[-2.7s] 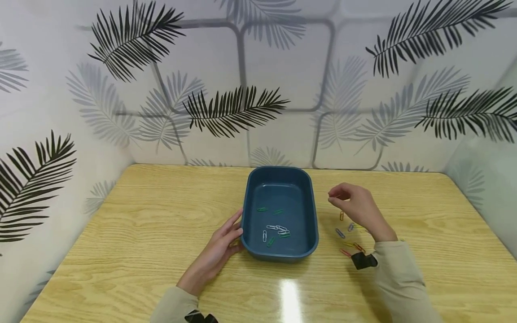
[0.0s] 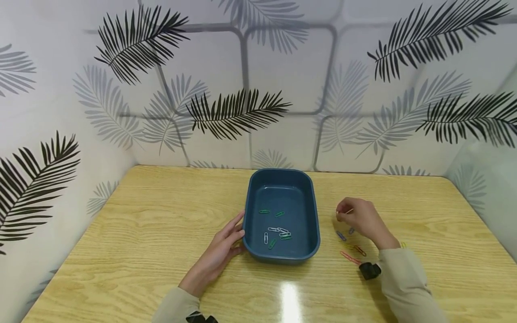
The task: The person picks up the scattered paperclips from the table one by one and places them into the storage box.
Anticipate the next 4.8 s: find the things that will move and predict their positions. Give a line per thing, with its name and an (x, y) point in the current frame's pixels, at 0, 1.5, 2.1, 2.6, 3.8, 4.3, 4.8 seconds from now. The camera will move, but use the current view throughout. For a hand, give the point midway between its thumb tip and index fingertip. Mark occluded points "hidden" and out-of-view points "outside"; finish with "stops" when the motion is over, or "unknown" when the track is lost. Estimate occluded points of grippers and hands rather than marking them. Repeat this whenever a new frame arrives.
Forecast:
red paperclip: (338, 214) (319, 209) (313, 209) (312, 209) (276, 223) stops
right hand: (332, 211) (316, 201) (311, 204) (311, 204) (311, 204) (322, 207) (337, 213)

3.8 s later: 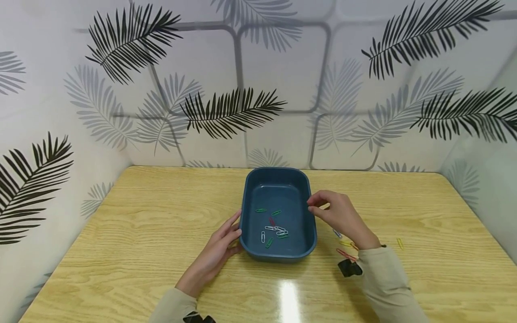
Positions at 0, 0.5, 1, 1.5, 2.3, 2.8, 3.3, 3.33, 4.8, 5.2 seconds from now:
red paperclip: (355, 247) (355, 247) (355, 247) (355, 247) (355, 247) (356, 248) (355, 247) (355, 247) (345, 219) (332, 205)
right hand: (307, 203) (318, 205) (333, 211) (348, 220) (348, 232) (346, 236) (344, 237) (344, 237) (338, 213) (328, 199)

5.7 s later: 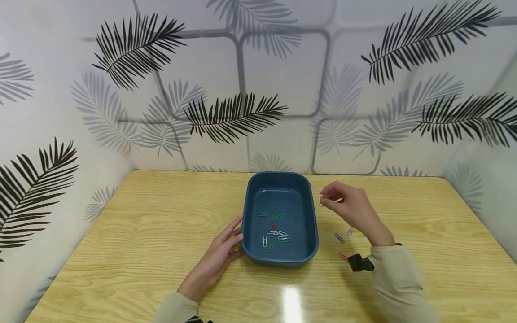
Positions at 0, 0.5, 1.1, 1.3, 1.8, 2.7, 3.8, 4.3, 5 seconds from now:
red paperclip: (322, 202) (314, 201) (312, 203) (311, 203) (273, 221) stops
right hand: (318, 197) (312, 195) (309, 198) (308, 199) (308, 196) (313, 201) (360, 213) (383, 222) (390, 237)

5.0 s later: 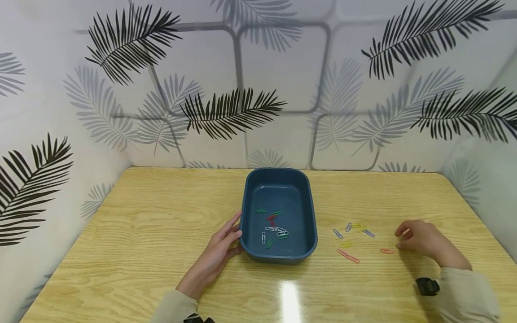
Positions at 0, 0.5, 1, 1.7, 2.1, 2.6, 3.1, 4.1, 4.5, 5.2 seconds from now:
yellow paperclip: hidden (398, 244) (389, 238) (372, 218) (352, 210) (331, 203) (308, 207) (310, 203) (273, 215) (273, 215)
right hand: (388, 233) (387, 236) (380, 231) (363, 211) (346, 202) (326, 196) (306, 200) (308, 197) (308, 197) unknown

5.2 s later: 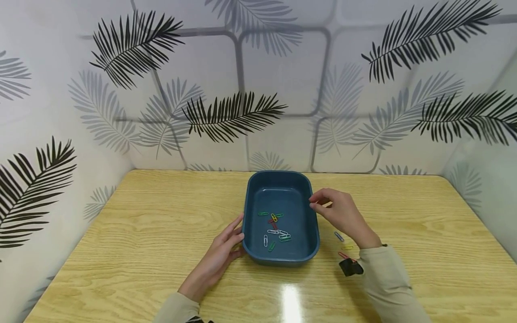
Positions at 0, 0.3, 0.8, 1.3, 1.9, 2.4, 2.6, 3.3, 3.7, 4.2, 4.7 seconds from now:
yellow paperclip: (357, 228) (357, 228) (357, 228) (357, 228) (357, 228) (355, 227) (354, 226) (351, 223) (353, 219) (349, 210) (336, 202)

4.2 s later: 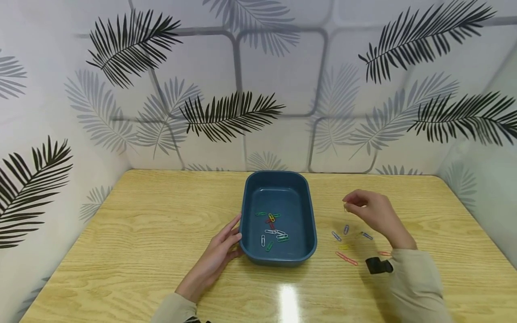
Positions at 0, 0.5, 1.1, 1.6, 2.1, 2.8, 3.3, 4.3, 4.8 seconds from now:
yellow paperclip: (346, 209) (333, 202) (309, 208) (308, 208) (277, 223) stops
right hand: (338, 200) (328, 195) (306, 200) (307, 202) (307, 203) (309, 201) (341, 203) (351, 224) (349, 226)

